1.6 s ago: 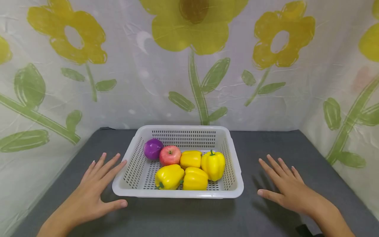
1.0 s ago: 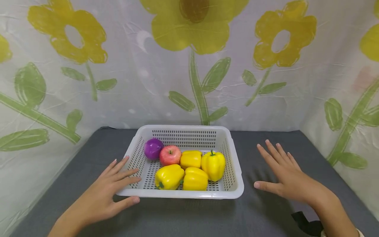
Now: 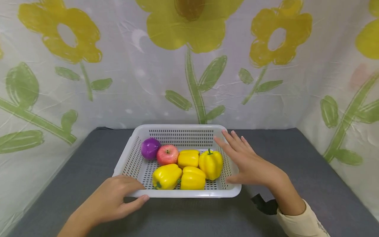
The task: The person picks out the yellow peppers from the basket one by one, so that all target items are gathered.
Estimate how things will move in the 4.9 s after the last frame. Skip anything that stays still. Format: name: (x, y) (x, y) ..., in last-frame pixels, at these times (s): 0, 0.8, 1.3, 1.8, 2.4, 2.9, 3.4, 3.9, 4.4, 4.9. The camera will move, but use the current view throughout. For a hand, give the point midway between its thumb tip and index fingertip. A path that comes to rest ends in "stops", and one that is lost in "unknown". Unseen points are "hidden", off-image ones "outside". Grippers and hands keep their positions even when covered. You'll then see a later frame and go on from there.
yellow bell pepper: (211, 164) (210, 165) (209, 165) (208, 166) (209, 167) (209, 168) (210, 168) (216, 161) (218, 161) (222, 157)
right hand: (217, 159) (204, 164) (206, 165) (203, 165) (203, 166) (201, 167) (204, 163) (211, 158) (210, 157) (215, 152)

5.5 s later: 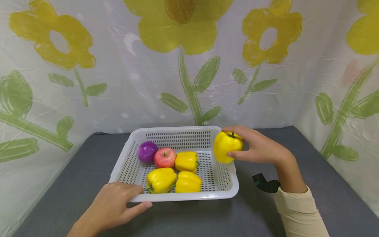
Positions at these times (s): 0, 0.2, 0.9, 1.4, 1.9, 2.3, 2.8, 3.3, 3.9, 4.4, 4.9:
yellow bell pepper: (228, 147) (231, 144) (239, 139) (242, 139) (243, 139) (243, 141) (240, 144) (232, 146) stops
right hand: (222, 143) (225, 141) (234, 137) (237, 137) (238, 136) (237, 138) (234, 142) (233, 143) (234, 142) (232, 141) (224, 140)

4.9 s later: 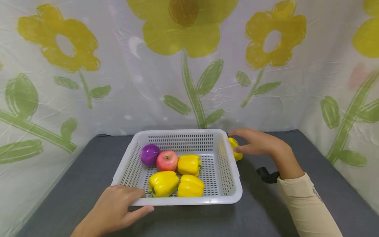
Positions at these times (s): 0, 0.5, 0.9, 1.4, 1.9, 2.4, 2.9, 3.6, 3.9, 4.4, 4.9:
yellow bell pepper: (163, 184) (163, 184) (163, 184) (163, 184) (163, 184) (160, 186) (163, 187) (166, 187) (169, 184) (169, 179) (174, 171)
right hand: (227, 143) (220, 142) (205, 144) (181, 160) (166, 180) (155, 189) (154, 191) (160, 192) (162, 187) (161, 181) (167, 172)

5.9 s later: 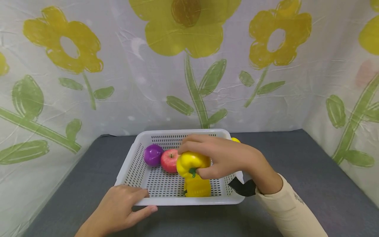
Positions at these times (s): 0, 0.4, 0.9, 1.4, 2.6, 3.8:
yellow bell pepper: (193, 163) (206, 160) (225, 156) (239, 151) (260, 140) (265, 147)
right hand: (186, 164) (199, 160) (218, 154) (232, 149) (253, 139) (258, 144)

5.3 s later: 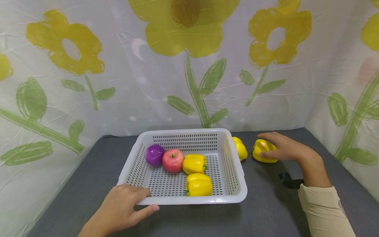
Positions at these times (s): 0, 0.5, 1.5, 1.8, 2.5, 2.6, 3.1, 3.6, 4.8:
right hand: (254, 146) (251, 145) (236, 142) (223, 139) (199, 141) (195, 144) (186, 154) (186, 161) (188, 167)

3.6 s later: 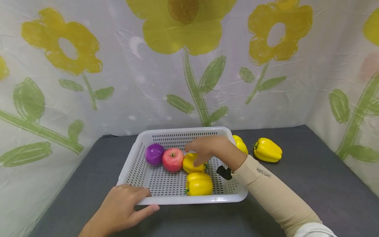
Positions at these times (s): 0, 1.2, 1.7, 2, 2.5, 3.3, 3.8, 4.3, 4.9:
yellow bell pepper: (194, 163) (194, 165) (195, 164) (194, 162) (191, 161) (193, 162) (199, 162) (202, 165) (213, 168)
right hand: (187, 160) (189, 166) (189, 164) (188, 164) (185, 161) (185, 166) (189, 166) (194, 167) (204, 172)

